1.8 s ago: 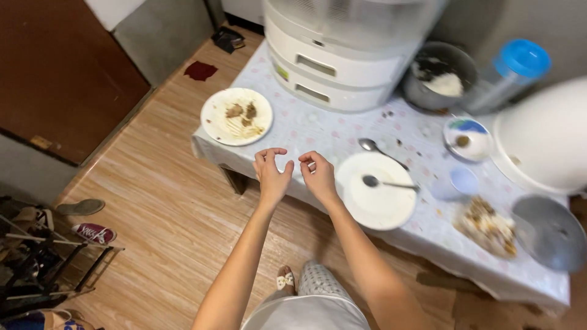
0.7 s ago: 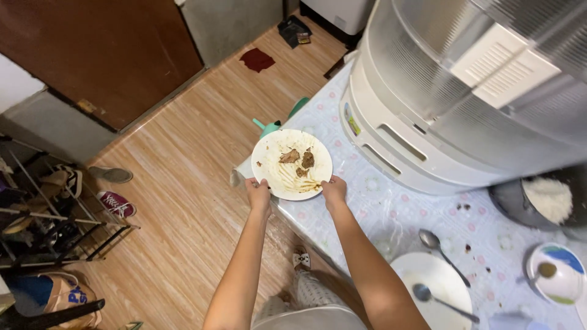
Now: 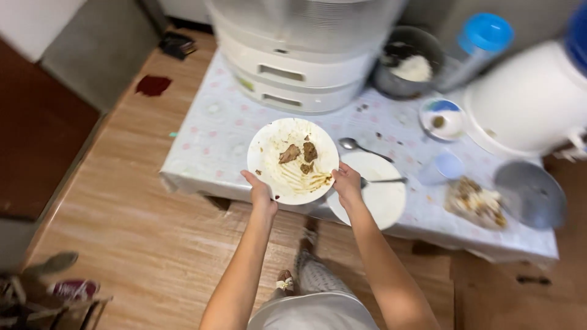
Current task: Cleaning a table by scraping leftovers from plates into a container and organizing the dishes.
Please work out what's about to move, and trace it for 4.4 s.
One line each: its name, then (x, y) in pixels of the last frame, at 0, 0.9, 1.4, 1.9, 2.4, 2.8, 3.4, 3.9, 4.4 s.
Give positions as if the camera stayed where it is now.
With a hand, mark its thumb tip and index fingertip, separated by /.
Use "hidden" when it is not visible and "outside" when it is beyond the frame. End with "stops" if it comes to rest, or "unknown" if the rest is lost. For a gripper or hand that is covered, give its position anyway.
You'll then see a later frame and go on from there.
dirty white plate: (293, 160) (369, 181) (434, 225) (493, 240) (507, 238) (507, 231) (511, 233) (506, 230) (516, 208)
metal spoon: (382, 181) (418, 164) (440, 228) (505, 227) (536, 217) (516, 218) (509, 233) (531, 211) (533, 254)
brown meat leftovers: (300, 155) (377, 174) (495, 236) (568, 243) outside hidden hidden hidden hidden
left hand: (244, 172)/(267, 164) (317, 200)/(325, 194) (372, 229)/(378, 221) (425, 239)/(428, 233) (446, 254)/(439, 241) (449, 250)/(441, 238) (442, 240)/(435, 229) (440, 240)/(432, 230) (449, 227)/(443, 211)
right hand: (332, 170)/(333, 161) (424, 176)/(424, 173) (458, 239)/(448, 231) (526, 241)/(514, 232) (550, 227)/(544, 219) (527, 227)/(518, 223) (520, 239)/(511, 234) (541, 222)/(534, 214) (547, 262)/(539, 255)

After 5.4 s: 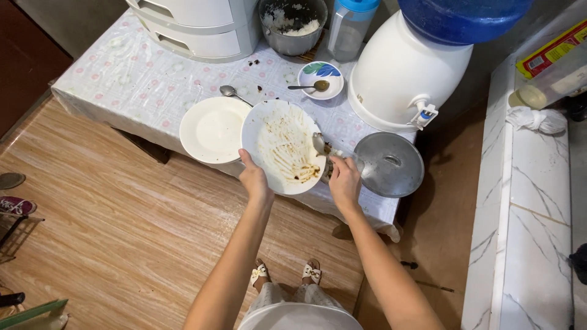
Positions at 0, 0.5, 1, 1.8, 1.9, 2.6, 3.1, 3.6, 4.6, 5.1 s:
dirty white plate: (283, 147) (280, 153) (277, 125) (267, 137) (263, 138) (258, 144) (251, 150) (222, 147) (215, 123) (223, 126)
metal spoon: (325, 152) (328, 158) (311, 162) (329, 160) (324, 164) (324, 168) (317, 153) (243, 144) (222, 127) (243, 127)
left hand: (241, 151)/(260, 154) (237, 153)/(258, 159) (238, 142)/(266, 144) (229, 154)/(253, 150) (225, 156)/(248, 153) (220, 164)/(241, 159) (212, 173)/(232, 164) (184, 174)/(205, 163) (181, 129)/(188, 140) (197, 146)/(188, 138)
right hand: (335, 165)/(331, 157) (336, 170)/(332, 162) (325, 174)/(318, 165) (342, 169)/(337, 161) (334, 169)/(328, 162) (335, 171)/(331, 168) (329, 168)/(325, 155) (260, 153)/(253, 145) (234, 141)/(229, 129) (250, 149)/(245, 132)

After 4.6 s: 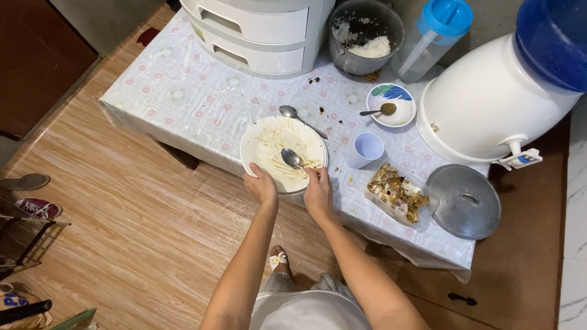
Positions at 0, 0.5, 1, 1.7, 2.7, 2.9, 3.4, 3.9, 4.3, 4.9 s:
metal spoon: (300, 165) (322, 166) (358, 184) (367, 192) (350, 195) (348, 200) (403, 193) (408, 201) (364, 204) (366, 208)
left hand: (251, 164)/(253, 173) (262, 180)/(253, 170) (325, 189)/(323, 186) (327, 203)/(332, 186) (331, 194)/(326, 174) (333, 191)/(326, 178) (364, 188)/(355, 178) (349, 200)/(343, 186) (334, 206)/(341, 185) (343, 204)/(341, 190)
right hand: (313, 181)/(307, 168) (329, 190)/(323, 172) (361, 210)/(359, 189) (364, 224)/(367, 198) (359, 219)/(353, 198) (359, 215)/(351, 202) (404, 216)/(398, 204) (410, 220)/(407, 208) (368, 212)/(362, 205) (372, 217)/(365, 209)

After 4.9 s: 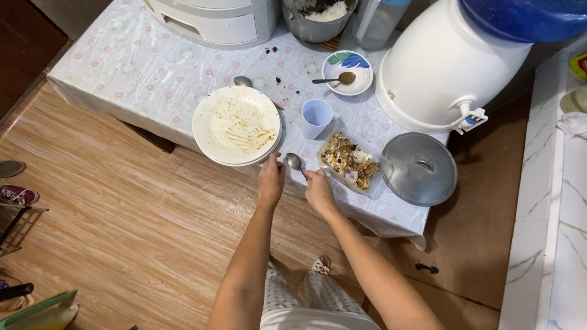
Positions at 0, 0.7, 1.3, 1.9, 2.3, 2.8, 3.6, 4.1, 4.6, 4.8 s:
metal spoon: (301, 170) (357, 163) (314, 151) (239, 115) (237, 108) (243, 105) (245, 112) (229, 107) stops
left hand: (282, 168)/(279, 154) (338, 165)/(334, 147) (297, 150)/(297, 140) (222, 101)/(220, 93) (222, 97)/(221, 90) (218, 84)/(217, 78) (213, 82)/(214, 76) (229, 98)/(233, 91) (251, 89)/(254, 78) (259, 88)/(265, 75)
right hand: (310, 180)/(305, 173) (361, 181)/(359, 169) (322, 168)/(320, 155) (252, 125)/(249, 122) (251, 108)/(250, 108) (245, 91)/(246, 88) (229, 116)/(228, 114) (245, 96)/(239, 83) (268, 89)/(266, 83) (277, 91)/(281, 80)

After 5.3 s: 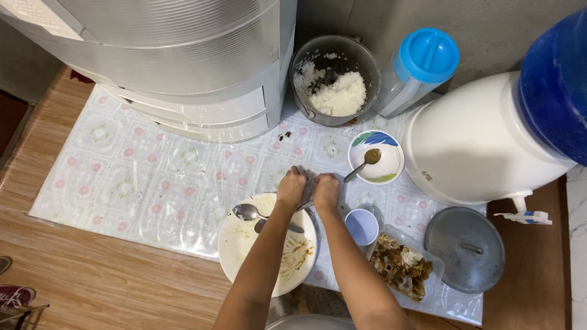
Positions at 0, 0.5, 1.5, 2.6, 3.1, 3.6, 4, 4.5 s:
left hand: (298, 181)/(300, 176) (288, 180)/(284, 175) (359, 235)/(359, 223) (345, 239)/(341, 239) (268, 160)/(271, 150) (268, 144)/(267, 135) (269, 151)/(271, 141) (340, 192)/(340, 181)
right hand: (319, 181)/(317, 178) (316, 188)/(312, 186) (374, 233)/(377, 231) (355, 242)/(353, 235) (282, 159)/(280, 155) (274, 142)/(272, 129) (280, 154)/(281, 151) (355, 202)/(356, 199)

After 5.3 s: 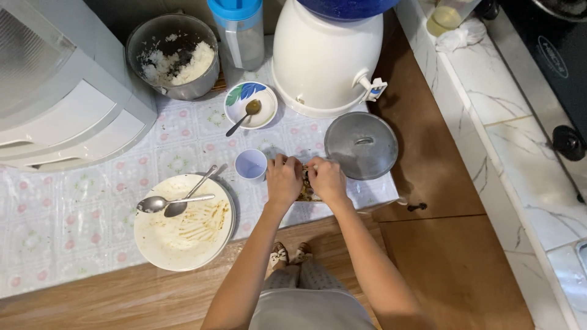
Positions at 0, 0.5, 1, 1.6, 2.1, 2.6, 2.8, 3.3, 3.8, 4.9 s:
gray metal pot lid: (360, 146) (360, 146) (363, 146) (369, 149) (324, 143) (244, 124) (222, 109) (195, 73) (191, 56) (180, 50)
left hand: (299, 170)/(297, 165) (323, 159)/(326, 155) (365, 147)/(359, 141) (367, 136)/(340, 122) (320, 132)/(292, 120) (228, 119)/(203, 104) (209, 107)/(184, 90) (182, 74)/(163, 58) (178, 53)/(161, 39) (186, 63)/(167, 48)
right hand: (311, 172)/(309, 166) (336, 158)/(333, 156) (366, 144)/(365, 136) (385, 137)/(381, 132) (334, 130)/(329, 125) (245, 112)/(238, 106) (221, 99)/(215, 93) (193, 61)/(185, 55) (189, 43)/(183, 38) (176, 42)/(171, 32)

